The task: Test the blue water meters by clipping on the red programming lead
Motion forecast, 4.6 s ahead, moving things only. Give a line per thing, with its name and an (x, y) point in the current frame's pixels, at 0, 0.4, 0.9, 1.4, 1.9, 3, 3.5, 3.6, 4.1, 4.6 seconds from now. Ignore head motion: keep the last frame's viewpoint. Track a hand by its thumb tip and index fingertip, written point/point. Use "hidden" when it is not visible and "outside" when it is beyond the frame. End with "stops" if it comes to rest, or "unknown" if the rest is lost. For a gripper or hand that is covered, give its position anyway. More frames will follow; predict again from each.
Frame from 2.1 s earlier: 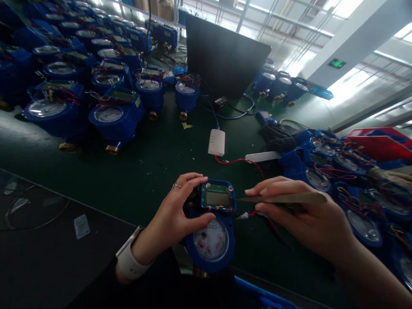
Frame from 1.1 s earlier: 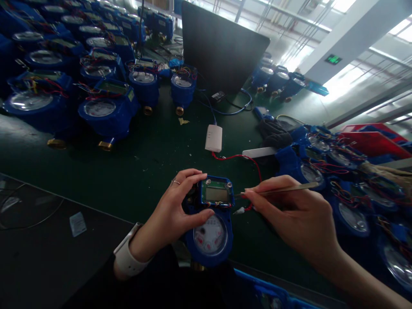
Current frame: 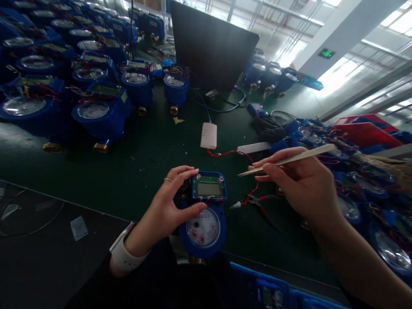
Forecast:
metal tweezers: (286, 160) (249, 171) (231, 190) (231, 190) hidden hidden hidden hidden hidden hidden
red programming lead with clip: (249, 158) (249, 158) (250, 159) (268, 138) (248, 120) (237, 114) (237, 118) (243, 124) (255, 128) (252, 129)
right hand: (256, 165)/(261, 163) (251, 171)/(251, 158) (253, 192)/(245, 187) (251, 187)/(243, 184) (243, 194)/(228, 195) (238, 189)/(227, 192) (231, 191)/(222, 187) (230, 192)/(235, 169) (237, 190)/(232, 185) (235, 193)/(229, 189)

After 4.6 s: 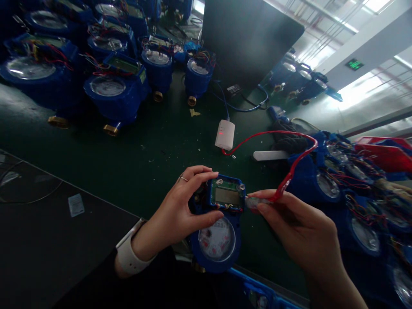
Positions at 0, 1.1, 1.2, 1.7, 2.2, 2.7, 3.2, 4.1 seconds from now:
red programming lead with clip: (309, 137) (303, 132) (304, 132) (305, 131) (308, 130) (310, 128) stops

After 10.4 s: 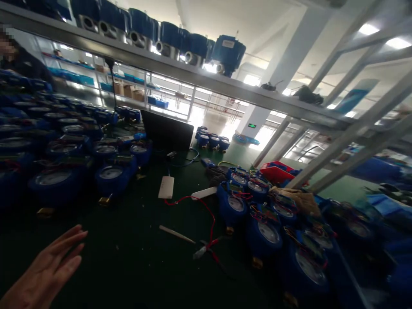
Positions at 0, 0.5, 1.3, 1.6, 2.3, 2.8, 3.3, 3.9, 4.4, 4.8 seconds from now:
blue water meter: (309, 278) (205, 252) (148, 263) (149, 263) (150, 266) (150, 265) (150, 266) (156, 259) (154, 263) (154, 263)
red-handled cutting pliers: (212, 251) (212, 251) (212, 251) (212, 251) (212, 251) (218, 268) (249, 249) (188, 212) stops

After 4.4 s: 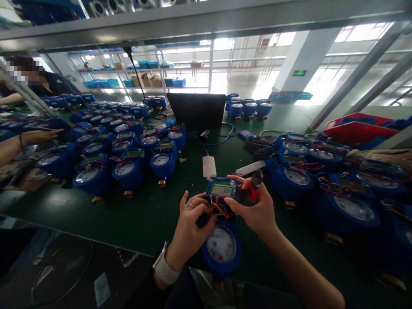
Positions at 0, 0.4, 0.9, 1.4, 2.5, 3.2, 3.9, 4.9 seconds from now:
red programming lead with clip: (243, 174) (243, 174) (243, 174) (243, 174) (243, 174) (243, 174) (243, 174) (251, 180)
red-handled cutting pliers: (254, 188) (255, 188) (258, 192) (261, 195) (249, 237) (269, 229) (269, 235) (269, 235)
left hand: (212, 213)/(213, 217) (209, 211)/(212, 204) (204, 231)/(204, 239) (207, 208)/(214, 206) (214, 235)/(221, 238) (210, 240)/(214, 239) (199, 233)/(203, 234) (220, 210)/(215, 195)
right hand: (225, 197)/(242, 191) (227, 195)/(243, 190) (232, 196)/(246, 193) (234, 200)/(247, 195) (248, 247)/(249, 252) (272, 240)/(267, 236) (219, 200)/(213, 185) (262, 210)/(273, 218)

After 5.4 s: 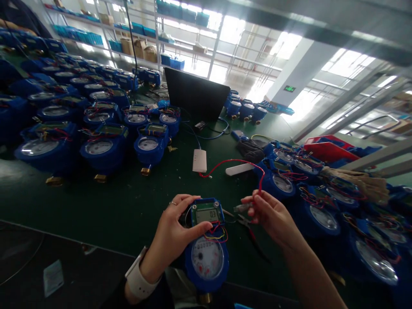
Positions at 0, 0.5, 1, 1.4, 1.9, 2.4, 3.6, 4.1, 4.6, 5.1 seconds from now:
red programming lead with clip: (254, 165) (254, 168) (251, 160) (243, 158) (241, 156) (237, 153) (233, 151) (237, 150) (235, 151) (234, 152)
left hand: (209, 221)/(202, 200) (212, 223)/(202, 200) (213, 226)/(203, 201) stops
right hand: (254, 195)/(250, 197) (238, 208)/(240, 206) (233, 219)/(231, 216) (229, 218)/(228, 217) (227, 217)/(225, 216) (224, 216)/(225, 215) (222, 216)/(223, 217) (229, 208)/(228, 209) (226, 214)/(224, 215) (221, 214)/(222, 214)

